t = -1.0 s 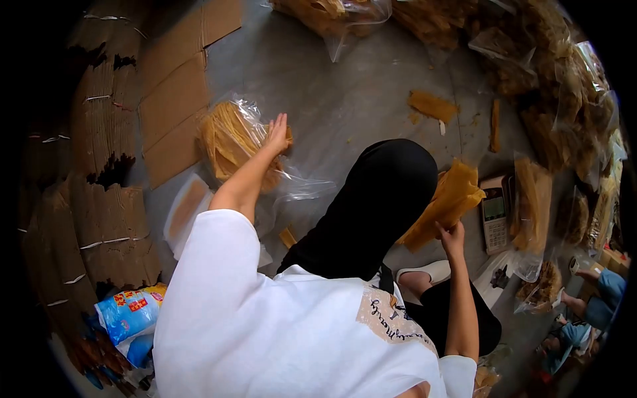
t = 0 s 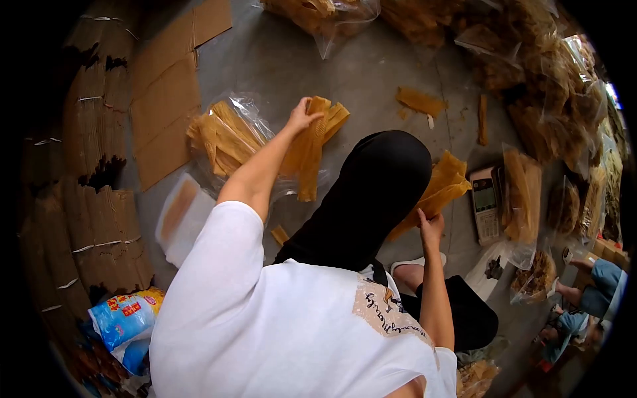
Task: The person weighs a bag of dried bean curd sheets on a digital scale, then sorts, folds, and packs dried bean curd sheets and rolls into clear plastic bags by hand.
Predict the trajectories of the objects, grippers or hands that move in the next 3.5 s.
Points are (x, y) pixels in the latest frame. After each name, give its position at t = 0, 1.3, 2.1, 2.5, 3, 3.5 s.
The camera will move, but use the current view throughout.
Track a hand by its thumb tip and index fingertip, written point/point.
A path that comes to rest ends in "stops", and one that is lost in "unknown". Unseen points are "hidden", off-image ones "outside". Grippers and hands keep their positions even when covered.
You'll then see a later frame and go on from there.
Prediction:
bunch of dried bean curd sheets: (438, 191) (410, 198) (406, 202) stops
wide folded bean curd sheet: (312, 149) (479, 127) (496, 205) (522, 226) (492, 303) (512, 277)
long narrow bean curd sheet: (298, 149) (465, 127) (488, 176) (468, 194) stops
left hand: (320, 117)/(309, 100) (470, 114)/(480, 108) (504, 185)/(495, 169) (454, 189)/(454, 182) (464, 222)/(476, 199) (522, 254)/(526, 246)
right hand: (418, 209)/(425, 210) (451, 197)/(452, 192) (480, 251)/(492, 220) (508, 272)/(516, 258) (488, 311)/(490, 307) (506, 292)/(511, 285)

